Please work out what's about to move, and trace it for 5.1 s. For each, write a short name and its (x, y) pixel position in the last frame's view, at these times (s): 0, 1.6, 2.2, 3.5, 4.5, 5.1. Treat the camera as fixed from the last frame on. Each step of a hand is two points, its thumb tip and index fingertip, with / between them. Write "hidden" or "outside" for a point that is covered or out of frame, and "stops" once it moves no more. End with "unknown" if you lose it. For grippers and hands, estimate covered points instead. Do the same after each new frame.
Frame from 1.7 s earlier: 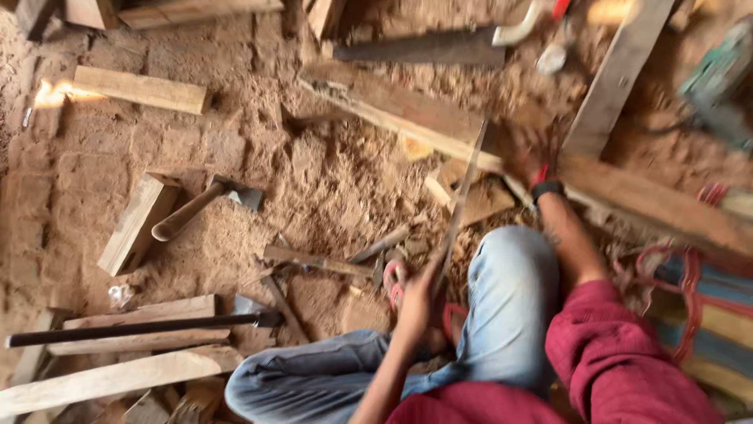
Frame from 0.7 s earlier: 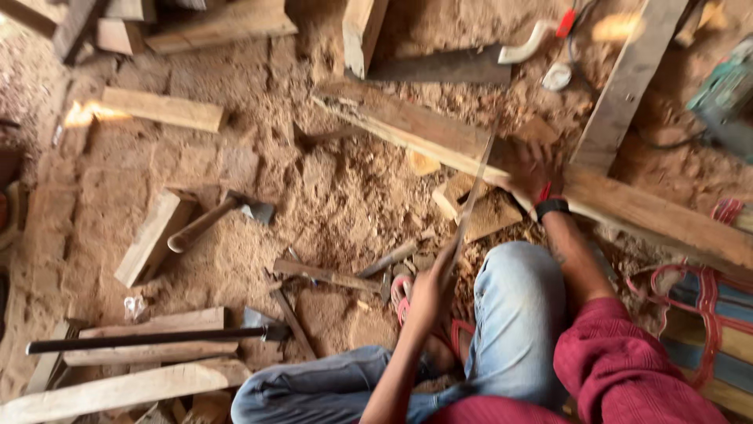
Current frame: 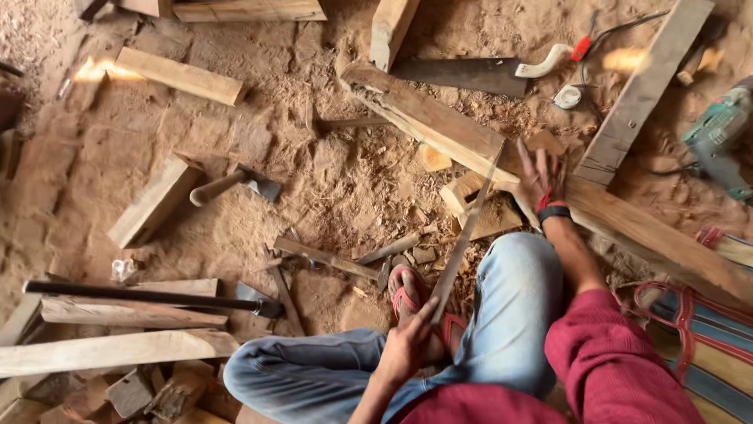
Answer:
hand saw with a steel blade: (466, 238) (435, 287) (455, 277) (465, 271) (549, 123) (513, 193)
long wooden beam with a curved end: (555, 188) (544, 179) (547, 174) (566, 181) (577, 187) (572, 186)
left hand: (429, 330)/(435, 300) (398, 359)/(390, 331) (422, 374)/(419, 348) (425, 370)/(424, 348) (525, 192)/(530, 157) (487, 266)/(494, 230)
right hand: (496, 184)/(521, 137) (526, 159)/(514, 147) (512, 176)/(525, 142) (559, 143)/(554, 140) (520, 187)/(549, 139) (524, 178)/(546, 142)

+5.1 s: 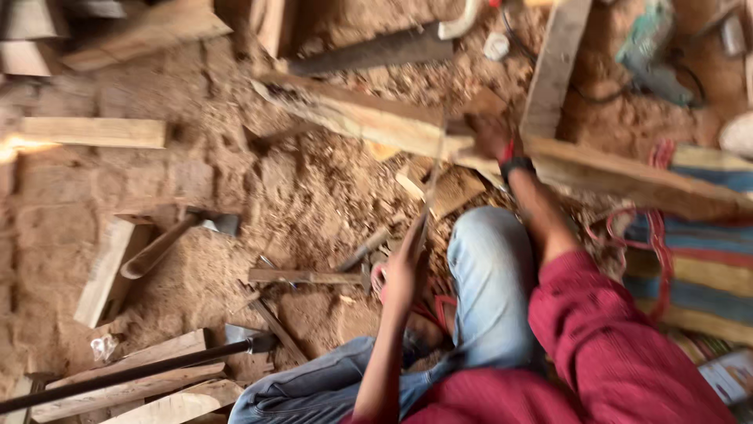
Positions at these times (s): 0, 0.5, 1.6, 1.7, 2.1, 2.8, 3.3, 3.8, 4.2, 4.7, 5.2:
hand saw with a steel blade: (434, 177) (430, 228) (437, 144) (426, 241) (450, 93) (450, 81) (438, 187) (435, 229) (453, 86) (448, 108) (436, 215)
long wooden beam with a curved end: (494, 147) (492, 141) (471, 139) (476, 140) (497, 141) (501, 138) (498, 135) (497, 132) (503, 134) (504, 137) (499, 132)
left hand: (431, 248)/(425, 216) (419, 343)/(412, 311) (436, 217)/(430, 187) (419, 297)/(416, 271) (450, 162)/(443, 127) (451, 146)/(442, 110) (435, 277)/(430, 239) (431, 333)/(421, 301) (452, 159)/(445, 121) (442, 199)/(443, 159) (430, 319)/(426, 286)
right hand: (450, 153)/(462, 112) (453, 152)/(458, 111) (446, 152)/(458, 110) (445, 152)/(453, 112) (455, 150)/(466, 105) (456, 147)/(467, 104) (454, 140)/(461, 95) (458, 142)/(464, 101) (458, 148)/(468, 103) (458, 145)/(466, 98) (459, 136)/(464, 103)

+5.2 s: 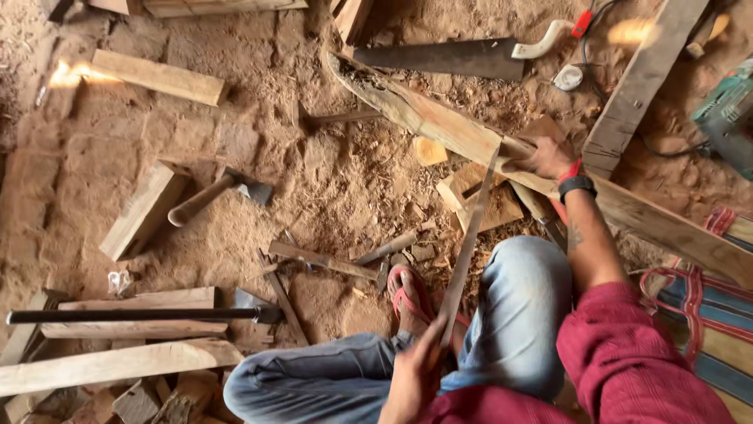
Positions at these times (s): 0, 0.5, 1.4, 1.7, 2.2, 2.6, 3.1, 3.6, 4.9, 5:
hand saw with a steel blade: (468, 241) (473, 231) (475, 230) (514, 123) (506, 146) (467, 245) (491, 192) (521, 123) (524, 123) (516, 145)
long wooden beam with a curved end: (544, 172) (548, 174) (549, 183) (553, 184) (548, 185) (546, 178) (551, 184) (555, 188) stops
left hand: (440, 340)/(444, 308) (458, 303)/(461, 265) (452, 314)/(458, 280) (491, 204)/(495, 168) (478, 224)/(487, 184) (435, 344)/(436, 308) (463, 269)/(470, 231) (503, 190)/(502, 154) (504, 189)/(508, 158) (494, 218)/(497, 187)

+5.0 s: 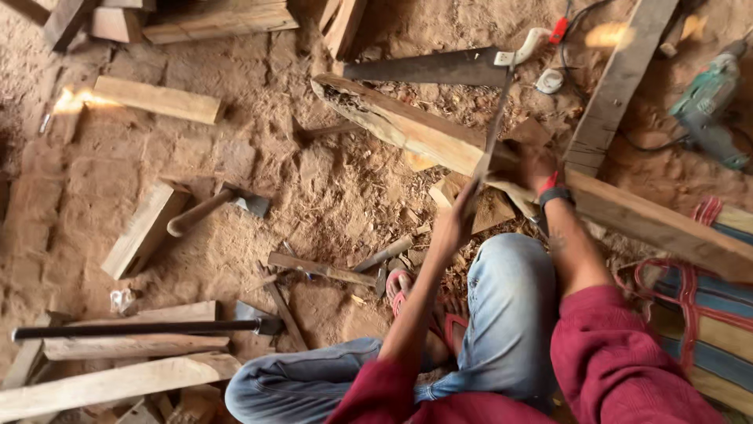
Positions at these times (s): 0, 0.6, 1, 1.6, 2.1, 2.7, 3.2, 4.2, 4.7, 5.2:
hand saw with a steel blade: (491, 141) (496, 126) (457, 235) (461, 237) (456, 244) (451, 253) (455, 256) (477, 216) (501, 127) (478, 183)
left hand: (476, 211)/(476, 181) (481, 184)/(482, 151) (435, 317)/(442, 295) (439, 325)/(443, 291) (437, 327)/(434, 297) (425, 359)/(425, 319) (425, 369)/(430, 338) (464, 295)/(463, 253) (484, 193)/(485, 157) (459, 261)/(463, 230)
right hand: (486, 174)/(502, 140) (488, 178)/(505, 139) (484, 168)/(496, 140) (489, 170)/(500, 140) (491, 170)/(502, 141) (506, 183)/(510, 131) (492, 183)/(505, 134) (489, 180)/(500, 148) stops

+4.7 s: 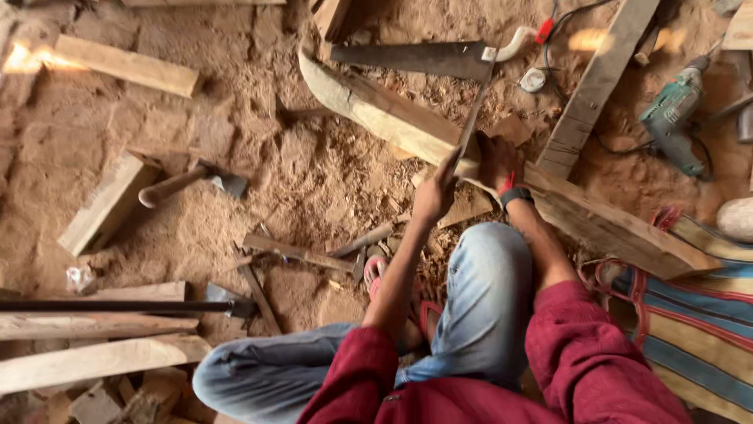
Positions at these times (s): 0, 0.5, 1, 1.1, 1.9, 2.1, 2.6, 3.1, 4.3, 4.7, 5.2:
hand saw with a steel blade: (473, 115) (449, 170) (424, 240) (432, 209) (467, 128) (453, 161) (472, 113) (444, 183) (416, 252) (449, 168) (466, 130)
left hand: (454, 179)/(456, 144) (428, 244)/(432, 214) (395, 331)/(396, 302) (409, 286)/(409, 255) (441, 196)/(446, 165) (434, 226)/(437, 191) (455, 176)/(457, 142) (428, 255)/(427, 218) (388, 338)/(394, 309) (432, 222)/(434, 194) (447, 178)/(455, 145)

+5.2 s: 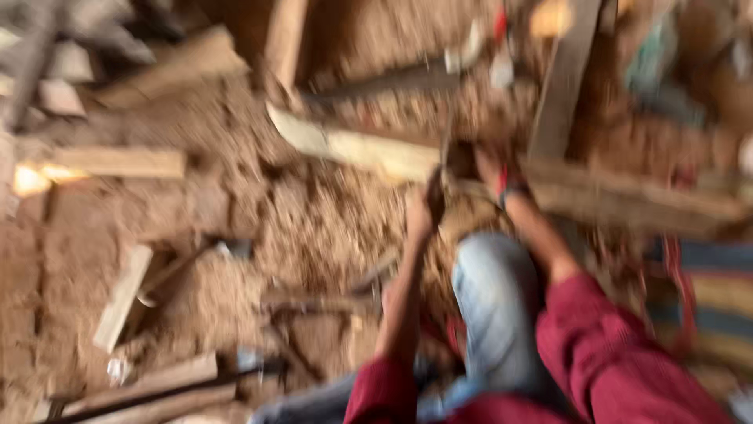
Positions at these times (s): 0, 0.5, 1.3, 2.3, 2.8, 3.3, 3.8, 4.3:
hand saw with a steel blade: (446, 144) (429, 220) (443, 141) (422, 264) (437, 255) (451, 136) (447, 157) (436, 253)
long wooden beam with a curved end: (494, 177) (494, 169) (492, 167) (506, 167) (507, 172) (502, 178) stops
left hand: (440, 194)/(439, 161) (423, 280)/(420, 249) (440, 204)/(435, 174) (410, 367)/(401, 342) (434, 380)/(433, 349) (452, 198)/(445, 169) (450, 219)/(444, 187) (435, 356)/(427, 321)
right hand: (461, 166)/(464, 130) (448, 179)/(461, 137) (444, 174)/(453, 125) (466, 184)/(468, 128) (464, 176)/(468, 143) (459, 185)/(473, 147) stops

